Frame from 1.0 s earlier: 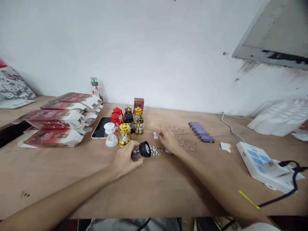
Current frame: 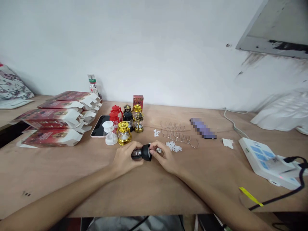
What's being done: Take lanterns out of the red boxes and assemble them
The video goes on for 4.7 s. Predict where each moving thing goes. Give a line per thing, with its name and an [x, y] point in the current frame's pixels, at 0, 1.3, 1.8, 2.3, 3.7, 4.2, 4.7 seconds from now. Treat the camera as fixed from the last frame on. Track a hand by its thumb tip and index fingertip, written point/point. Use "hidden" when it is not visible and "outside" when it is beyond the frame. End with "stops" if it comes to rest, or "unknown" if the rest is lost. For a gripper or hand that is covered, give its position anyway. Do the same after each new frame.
left hand: [139, 158]/[142, 150] [142, 153]/[144, 144] [140, 152]/[144, 143] [139, 152]/[145, 142] [141, 154]/[144, 146] [140, 152]/[143, 143] [140, 151]/[143, 142]
right hand: [150, 150]/[150, 152] [156, 144]/[156, 146] [171, 140]/[168, 141] [169, 144]/[164, 145] [148, 154]/[151, 156] [149, 152]/[149, 152] [151, 150]/[152, 153]

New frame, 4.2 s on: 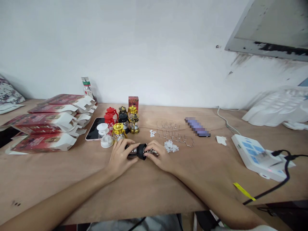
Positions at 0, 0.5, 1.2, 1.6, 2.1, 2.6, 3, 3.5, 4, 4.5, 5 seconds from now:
black mini lantern: [137, 151] [137, 149] [138, 147] [138, 148] [138, 147] [141, 151] [142, 153] [136, 140] [137, 133] [133, 136] [133, 136]
left hand: [136, 154]/[139, 145] [136, 153]/[139, 144] [135, 151]/[141, 142] [135, 150]/[141, 142] [137, 149]/[140, 141] [139, 152]/[139, 140] [139, 153]/[140, 140] [135, 146]/[146, 141] [140, 144]/[145, 142] [140, 154]/[154, 146] [154, 160]/[151, 140]
right hand: [145, 153]/[145, 154] [147, 151]/[147, 155] [147, 150]/[145, 153] [147, 150]/[146, 154] [149, 149]/[148, 151] [146, 152]/[145, 150] [143, 156]/[140, 153] [149, 146]/[146, 141] [163, 135]/[158, 135] [158, 138]/[153, 138] [157, 137]/[151, 138]

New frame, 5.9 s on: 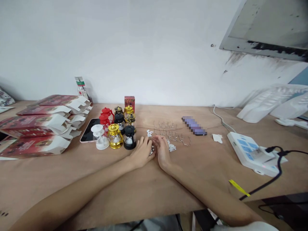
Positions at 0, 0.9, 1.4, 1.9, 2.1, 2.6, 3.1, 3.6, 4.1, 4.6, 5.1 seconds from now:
pile of silver button batteries: [152, 150] hidden hidden [151, 147] [151, 147] [148, 147] [147, 146] hidden hidden hidden hidden
left hand: [154, 152]/[152, 147] [157, 147]/[157, 145] [158, 145]/[159, 144] [148, 129]/[151, 131] [147, 128]/[150, 130] [143, 129]/[148, 131] [148, 135]/[153, 135] [150, 138]/[150, 133] [146, 135]/[148, 134] stops
right hand: [158, 137]/[156, 139] [157, 138]/[157, 140] [158, 138]/[158, 140] [158, 138]/[154, 138] [158, 138]/[154, 138] [144, 150]/[144, 143] [140, 149]/[140, 141] [142, 144]/[139, 140] [141, 144]/[140, 142] stops

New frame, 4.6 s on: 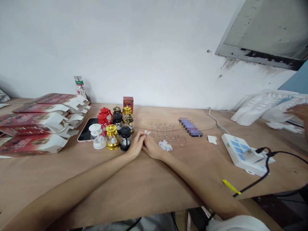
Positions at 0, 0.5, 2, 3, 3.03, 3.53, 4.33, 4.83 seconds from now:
pile of silver button batteries: hidden hidden [153, 149] [151, 147] [151, 147] [147, 148] stops
left hand: [144, 136]/[147, 136] [144, 136]/[147, 136] [157, 157]/[157, 148] [154, 149]/[158, 149] [154, 149]/[158, 147] [142, 135]/[145, 133] [156, 176]/[160, 177] [156, 179]/[157, 176]
right hand: [139, 144]/[139, 143] [139, 144]/[139, 143] [164, 128]/[161, 131] [161, 132]/[159, 133] [161, 131]/[159, 132] [157, 132]/[154, 127] [156, 114]/[155, 109] [132, 105]/[132, 98]

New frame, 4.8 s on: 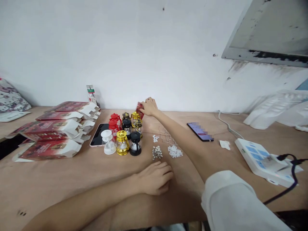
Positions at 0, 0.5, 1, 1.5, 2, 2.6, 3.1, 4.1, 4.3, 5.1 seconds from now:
red lantern box: [141, 108] [166, 95] [149, 99] [145, 101] [145, 105] [144, 104] [139, 101] [122, 90] [107, 81] [120, 95]
white mini lantern: hidden hidden hidden hidden hidden hidden hidden [167, 95] [158, 113] [153, 124]
left hand: [167, 185]/[169, 182] [171, 162]/[175, 150] [148, 112]/[149, 89] [140, 111]/[141, 94] [139, 111]/[146, 97] [137, 108]/[143, 96] [135, 108]/[139, 93] [121, 103]/[115, 88] [116, 86]/[111, 80] [122, 96]/[121, 98]
right hand: [140, 110]/[140, 103] [171, 94]/[176, 87] [163, 89]/[155, 77] [161, 93]/[158, 86] [156, 110]/[156, 92] [164, 107]/[160, 99] [161, 101]/[158, 107] [183, 90]/[183, 95] [167, 104]/[166, 106] [144, 105]/[147, 104]

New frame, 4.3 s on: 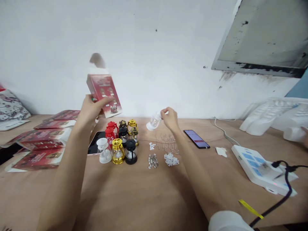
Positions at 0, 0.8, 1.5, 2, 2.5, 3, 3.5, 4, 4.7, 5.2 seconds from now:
red lantern box: [104, 93] [117, 105] [127, 100] [130, 106] [130, 106] [129, 98] [63, 101] [56, 116] [61, 113] [61, 113]
white mini lantern: [154, 121] [148, 132] [148, 132] [148, 132] [148, 132] [148, 132] [148, 132] [149, 131] [158, 128] [145, 168]
left hand: [113, 97]/[109, 91] [119, 105]/[118, 108] [134, 104]/[130, 104] [130, 101]/[122, 100] [128, 99]/[116, 95] [144, 120]/[142, 95] [74, 104]/[68, 91] [77, 106]/[70, 107] [150, 179]/[148, 162] [147, 174]/[140, 160]
right hand: [162, 112]/[162, 114] [139, 114]/[143, 112] [144, 118]/[146, 108] [146, 115]/[146, 110] [140, 119]/[143, 107] [150, 112]/[149, 104] [154, 120]/[152, 114] [153, 136]/[147, 124] [159, 134]/[167, 128] [153, 175]/[159, 166]

